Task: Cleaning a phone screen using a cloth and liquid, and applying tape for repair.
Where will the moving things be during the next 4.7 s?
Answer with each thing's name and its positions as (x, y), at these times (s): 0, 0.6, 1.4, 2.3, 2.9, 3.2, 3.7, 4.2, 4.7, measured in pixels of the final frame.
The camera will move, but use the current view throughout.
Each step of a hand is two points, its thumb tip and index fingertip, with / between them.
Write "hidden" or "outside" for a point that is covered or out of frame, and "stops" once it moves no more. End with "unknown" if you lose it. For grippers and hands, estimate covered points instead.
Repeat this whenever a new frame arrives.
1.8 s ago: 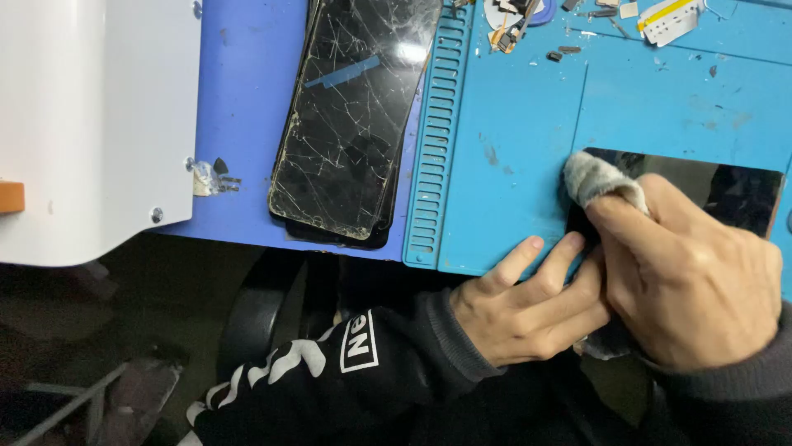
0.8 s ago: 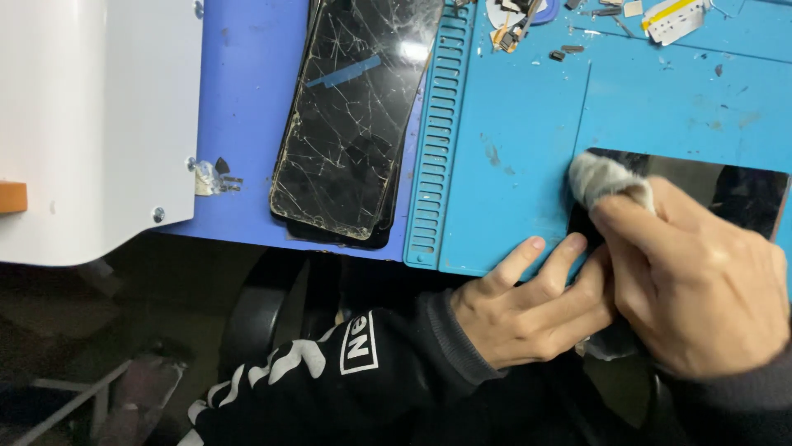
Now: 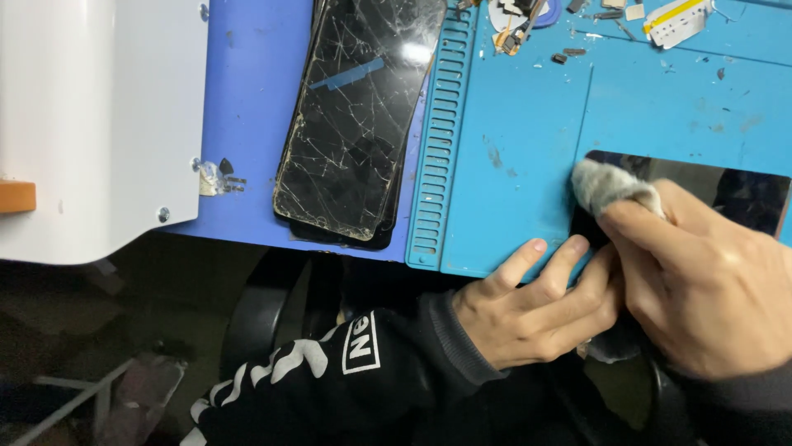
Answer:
grey-white cleaning cloth: (611, 187) (669, 190) (650, 173) (647, 210) (608, 204) (621, 210) (683, 203) outside outside
black phone screen panel: (684, 207) (684, 207) (684, 207) (684, 207) (684, 207) (684, 207) (692, 198) (732, 197) (716, 176)
left hand: (589, 306)/(604, 280) (589, 291)/(610, 267) (586, 294)/(611, 265) (589, 296)/(613, 267) (584, 299)/(601, 274) (594, 305)/(606, 278) (592, 285)/(614, 244) (621, 279)/(651, 235) (630, 285)/(645, 233)
right hand: (614, 234)/(607, 212) (660, 224)/(649, 211) (649, 203)/(638, 201) (659, 243)/(634, 222) (629, 243)/(609, 222) (626, 245)/(607, 224) (678, 236)/(673, 237) (741, 290)/outside (775, 249)/outside

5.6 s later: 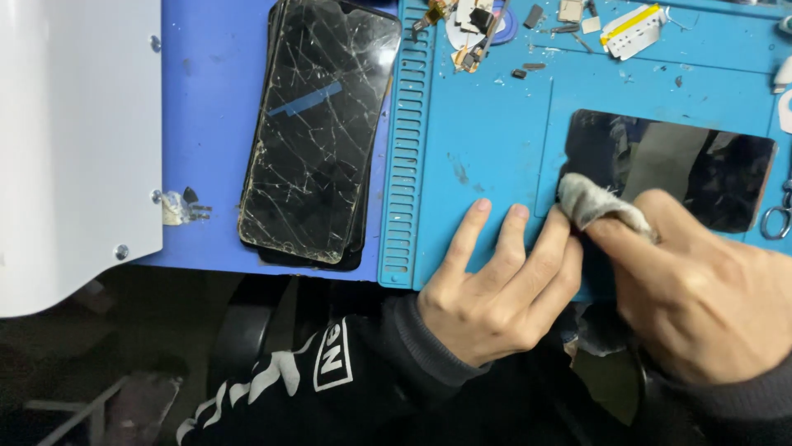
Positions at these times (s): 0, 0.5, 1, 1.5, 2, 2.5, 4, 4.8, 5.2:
grey-white cleaning cloth: (596, 203) (603, 188) (593, 179) (602, 178) (612, 188) (611, 188) (603, 191) (603, 172) (606, 175)
right hand: (621, 247)/(594, 217) (624, 223)/(593, 198) (604, 215)/(581, 190) (609, 211)/(589, 195) (617, 221)/(595, 189) (610, 214)/(586, 182) (605, 218)/(580, 186) (603, 199)/(586, 178) (606, 203)/(582, 175)

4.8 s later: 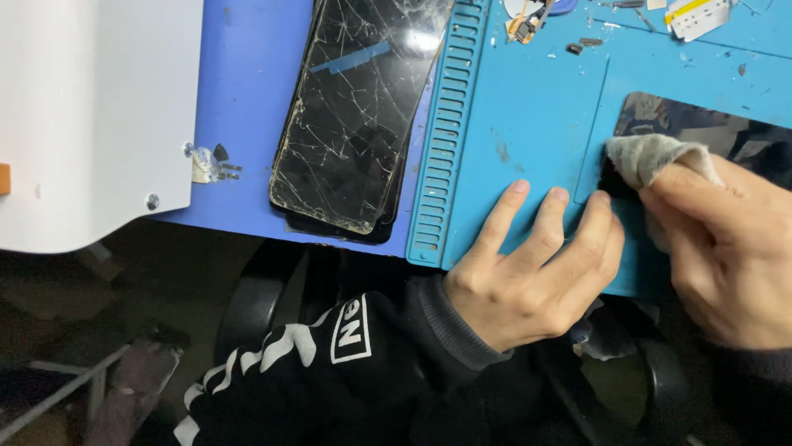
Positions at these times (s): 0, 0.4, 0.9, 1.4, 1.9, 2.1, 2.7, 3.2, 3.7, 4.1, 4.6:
grey-white cleaning cloth: (652, 159) (655, 162) (643, 183) (639, 197) (632, 208) (642, 221) (625, 220) (654, 215) (672, 221) (688, 226) (689, 242)
left hand: (590, 251)/(602, 216) (598, 254)/(602, 219) (590, 254)/(597, 221) (600, 249)/(592, 236) (599, 248)/(586, 244) (588, 246)/(573, 246) (593, 243)/(581, 245) (591, 237)/(578, 245) (589, 236)/(577, 242) (584, 242)/(573, 251) (577, 244)/(570, 251)
right hand: (649, 187)/(632, 164) (650, 192)/(628, 161) (647, 212)/(622, 177) (634, 223)/(615, 188) (640, 241)/(626, 222) (657, 259)/(635, 236) (694, 273)/(628, 220) (688, 266)/(648, 227) unknown

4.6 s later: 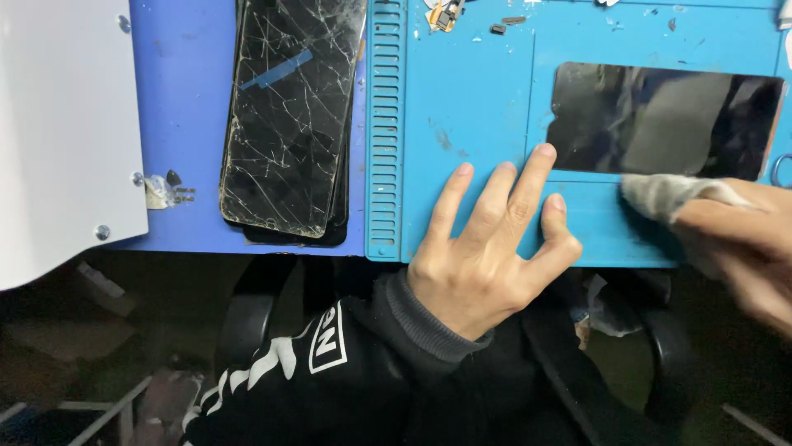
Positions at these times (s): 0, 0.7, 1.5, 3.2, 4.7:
grey-white cleaning cloth: (668, 197) (644, 175) hidden (681, 206) hidden
right hand: (683, 232)/(649, 207) (666, 223)/(645, 203) unknown

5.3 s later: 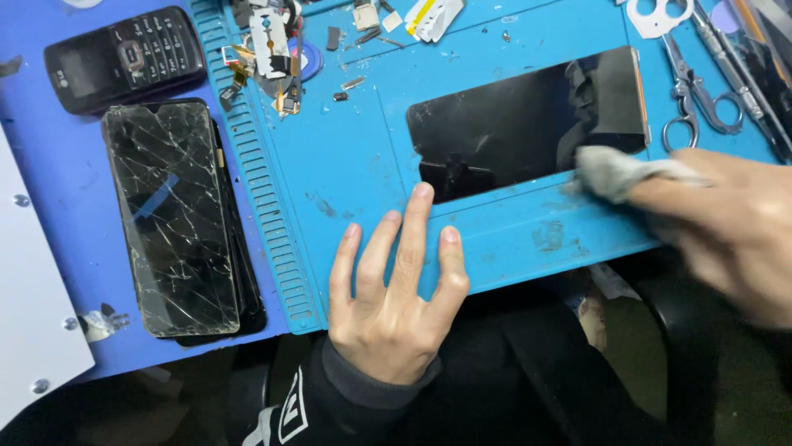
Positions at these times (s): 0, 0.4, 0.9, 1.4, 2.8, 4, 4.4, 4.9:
grey-white cleaning cloth: (621, 173) (671, 157) (669, 145) (570, 180) (648, 174) (714, 219) (664, 143) (673, 138)
right hand: (636, 232)/(587, 189) (679, 203)/(640, 176) (675, 208)/(620, 153) (625, 219)/(571, 168) (676, 186)/(647, 147) (714, 266)/(706, 236) (679, 199)/(657, 160) (696, 193)/(674, 160)

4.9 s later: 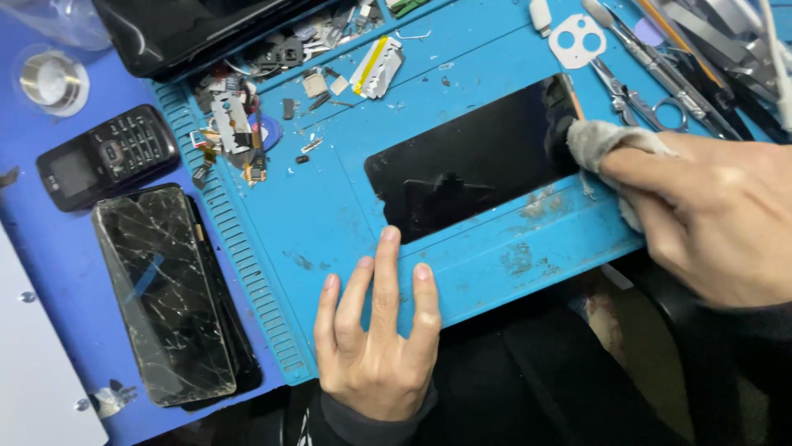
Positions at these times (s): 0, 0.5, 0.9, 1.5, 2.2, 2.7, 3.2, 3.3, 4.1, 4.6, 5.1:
grey-white cleaning cloth: (604, 145) (603, 135) (606, 155) (562, 118) (516, 123) (481, 159) (505, 173) (507, 162) (494, 156) (474, 194) (459, 192)
left hand: (417, 280)/(421, 271) (418, 282)/(422, 271) (419, 278)/(421, 273) (417, 277)/(417, 276) (416, 279)/(412, 283) (415, 279)/(410, 281) (414, 276)/(407, 282) (413, 276)/(407, 282) (412, 275)/(403, 281) stops
right hand: (636, 190)/(610, 164) (618, 187)/(599, 162) (627, 190)/(591, 157) (589, 172)/(556, 150) (536, 172)/(516, 160) (521, 191)/(488, 170) (535, 197)/(495, 165) (541, 193)/(502, 170) (518, 181)/(486, 156) (507, 217)/(459, 188) (483, 217)/(451, 195)

